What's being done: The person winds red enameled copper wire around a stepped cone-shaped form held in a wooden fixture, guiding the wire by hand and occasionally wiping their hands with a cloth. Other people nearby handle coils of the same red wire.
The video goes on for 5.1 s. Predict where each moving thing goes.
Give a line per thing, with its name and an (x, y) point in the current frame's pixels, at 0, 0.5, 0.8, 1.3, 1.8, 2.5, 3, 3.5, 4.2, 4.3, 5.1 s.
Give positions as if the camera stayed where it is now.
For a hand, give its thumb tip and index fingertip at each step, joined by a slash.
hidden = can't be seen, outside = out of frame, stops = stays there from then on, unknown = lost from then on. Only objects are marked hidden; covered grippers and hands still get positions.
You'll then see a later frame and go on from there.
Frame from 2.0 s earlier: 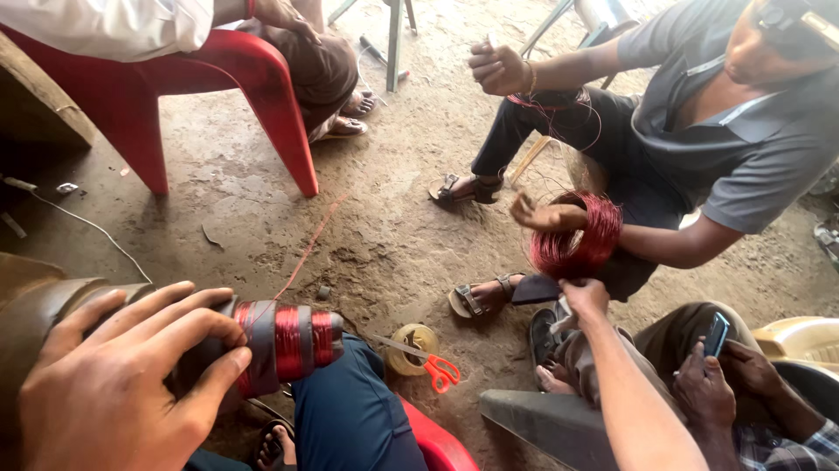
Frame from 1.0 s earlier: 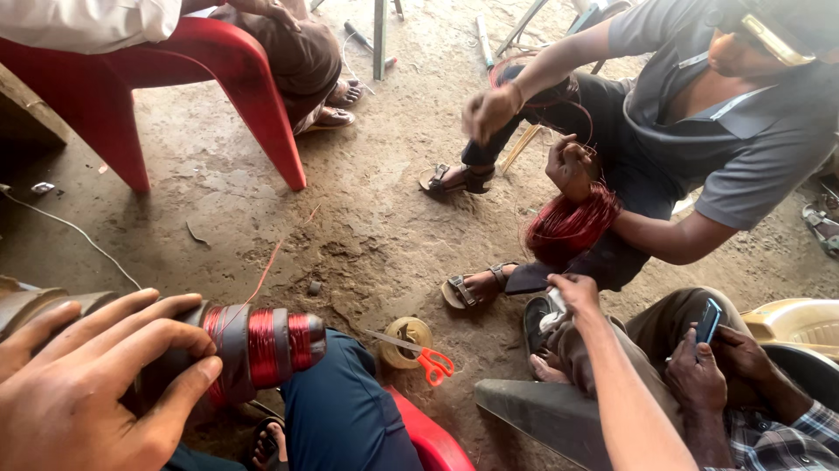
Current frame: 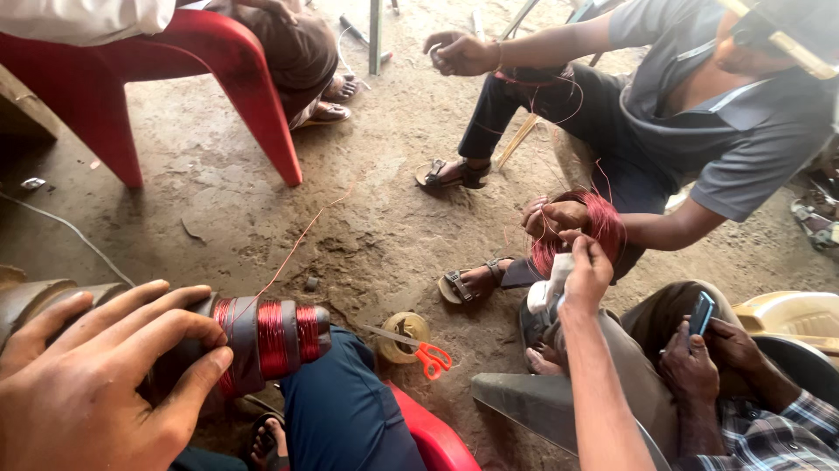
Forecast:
white cloth: (551, 285) (532, 300) (577, 298) (600, 298) (585, 315) (563, 309) (567, 307) (575, 297) (582, 297) (581, 306) (523, 363)
left hand: (215, 359)/(206, 332) (215, 359)/(204, 328) (190, 361)/(179, 342) (198, 353)/(179, 336) (187, 356)/(173, 335) (220, 354)/(212, 326) (205, 358)/(198, 326) (212, 352)/(200, 325) (226, 346)/(211, 330) (222, 347)/(208, 330) (192, 360)/(184, 339)
right hand: (581, 239)/(569, 237) (552, 243)/(545, 243) (620, 245)/(609, 238) (651, 247)/(636, 241) (629, 258)/(617, 249) (611, 256)/(599, 245) (615, 256)/(606, 244) (622, 243)/(614, 231) (634, 245)/(628, 233) (633, 256)/(629, 244) (561, 316)/(547, 315)

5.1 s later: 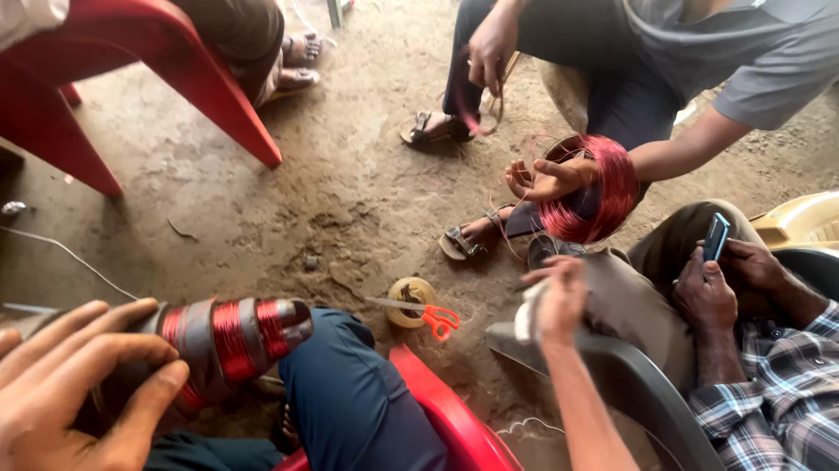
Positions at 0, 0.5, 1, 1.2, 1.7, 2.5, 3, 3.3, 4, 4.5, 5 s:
white cloth: (530, 314) (686, 245) (522, 303) (529, 305) (537, 304) (642, 293) (648, 246) (626, 268) (625, 255) (642, 255) (660, 255)
strand of red copper wire: hidden hidden (501, 238) (509, 253) (529, 251) hidden hidden hidden hidden hidden hidden
left hand: (168, 374)/(152, 356) (192, 357)/(179, 339) (225, 341)/(208, 319) (218, 347)/(199, 321) (203, 358)/(190, 321) (198, 351)/(183, 334) (206, 350)/(192, 328) (206, 351)/(189, 329) (224, 341)/(212, 319) (207, 359)/(197, 348) (187, 354)/(174, 347)
right hand: (564, 260)/(549, 262) (709, 174)/(690, 191) (559, 237)/(543, 238) (547, 253)/(537, 255) (558, 253)/(542, 260) (666, 229)/(647, 228) (645, 192)/(641, 210) (599, 219)/(594, 221) (602, 231)/(596, 231) (593, 232)/(593, 218) (659, 208)/(674, 211)

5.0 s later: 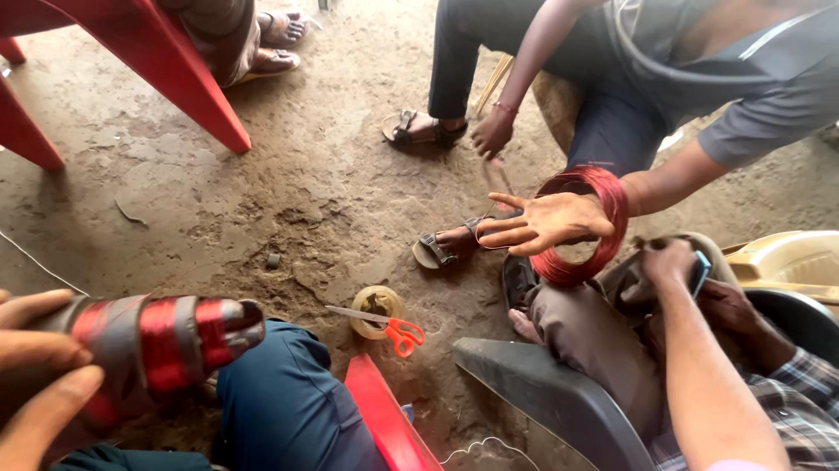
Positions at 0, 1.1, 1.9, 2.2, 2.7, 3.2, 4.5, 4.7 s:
white cloth: (634, 283) (587, 361) (588, 276) (485, 338) (391, 359) (391, 349) (281, 263) (342, 210)
left hand: (92, 377)/(77, 368) (99, 373)/(84, 351) (103, 348)/(84, 314) (96, 367)/(80, 343) (71, 390)/(48, 368) (40, 400)/(27, 385) (14, 451)/outside outside
right hand: (638, 235)/(652, 239) (674, 261)/(624, 256) (637, 201)/(613, 199) (498, 255)/(479, 253) (390, 343)/(394, 290) (398, 346)/(412, 271) (262, 219)/(264, 229) (286, 110)/(272, 133)

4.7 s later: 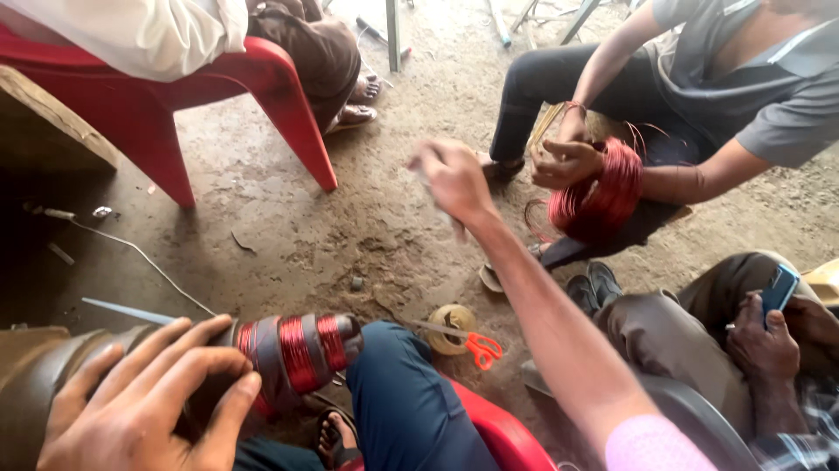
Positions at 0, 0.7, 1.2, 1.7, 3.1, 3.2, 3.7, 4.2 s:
white cloth: (454, 222) (407, 234) (371, 261) (387, 176) (384, 247) (391, 253) (451, 297) (473, 316)
strand of red copper wire: hidden hidden hidden hidden (380, 198) (386, 202) (442, 246) hidden
left hand: (247, 388)/(230, 366) (261, 360)/(247, 350) (265, 354)/(250, 342) (262, 352)/(248, 342) (270, 349)/(256, 339) (268, 347)/(254, 338) (262, 352)/(247, 342) (263, 354)/(249, 344)
right hand: (417, 146)/(402, 164) (392, 177)/(384, 195) (347, 245)/(353, 252) (374, 112)/(390, 160) (365, 205)/(377, 231) (369, 222)/(382, 239) (443, 267)/(439, 266) (477, 290)/(464, 297)

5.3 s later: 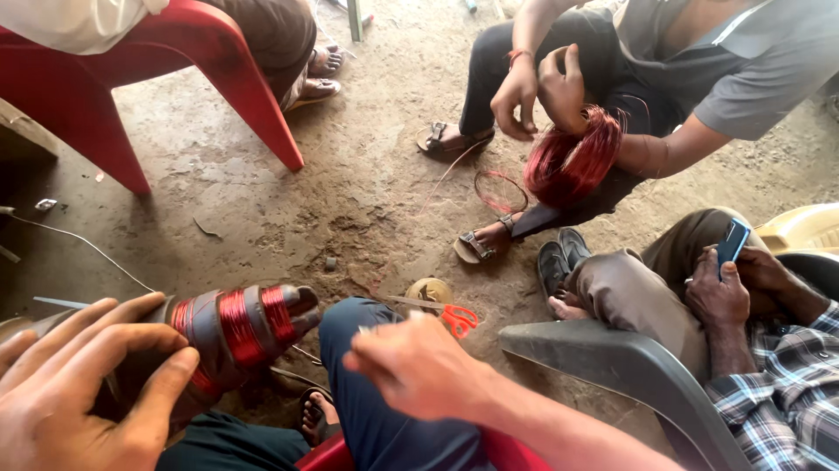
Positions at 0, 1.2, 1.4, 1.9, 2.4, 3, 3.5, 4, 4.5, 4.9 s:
white cloth: (371, 338) (563, 166) (476, 168) (459, 256) (437, 291) (496, 258) (441, 262) (563, 248) (541, 230) (552, 192)
strand of red copper wire: (426, 199) hidden hidden (491, 175) hidden hidden hidden hidden (213, 290) (230, 285)
left hand: (188, 353)/(174, 341) (194, 364)/(172, 338) (188, 366)/(170, 340) (189, 365)/(169, 338) (196, 363)/(177, 334) (193, 369)/(172, 334) (187, 354)/(166, 331) (165, 364)/(138, 350) (166, 366)/(140, 348) (173, 366)/(143, 350)
right hand: (354, 367)/(372, 367) (611, 101)/(559, 119) (486, 116)/(470, 123) (473, 197)/(459, 191) (440, 250)/(429, 232) (510, 199)/(497, 181) (431, 242)/(418, 221) (576, 203)/(568, 215) (549, 180)/(553, 170) (568, 130)/(566, 119)

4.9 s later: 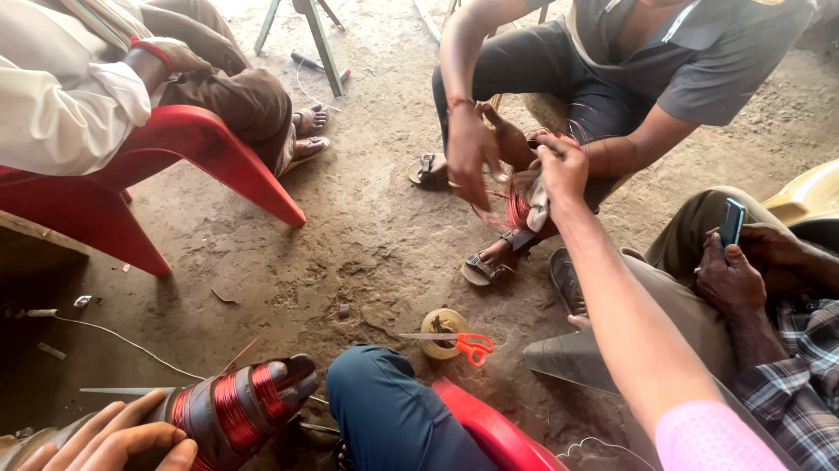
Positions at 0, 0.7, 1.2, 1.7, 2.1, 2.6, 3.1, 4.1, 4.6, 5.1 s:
white cloth: (537, 205) (521, 208) (512, 197) (567, 172) (571, 176) (575, 162) (570, 164) (555, 280) (512, 346) (462, 306)
left hand: (190, 444)/(161, 433) (186, 440)/(161, 431) (195, 440)/(170, 429) (193, 458)/(171, 451) (189, 459)/(170, 451) (214, 451)/(196, 435) (215, 442)/(198, 429) (206, 452)/(189, 440) (165, 470)/(148, 456) (172, 455)/(147, 449)
right hand: (538, 144)/(535, 133) (522, 152)/(524, 138) (515, 153)/(507, 142) (530, 145)/(515, 127) (523, 156)/(516, 147) (533, 133)/(525, 128) (525, 157)/(514, 148) (532, 259)/(528, 248) (500, 339)/(491, 319) (469, 310)/(459, 303)

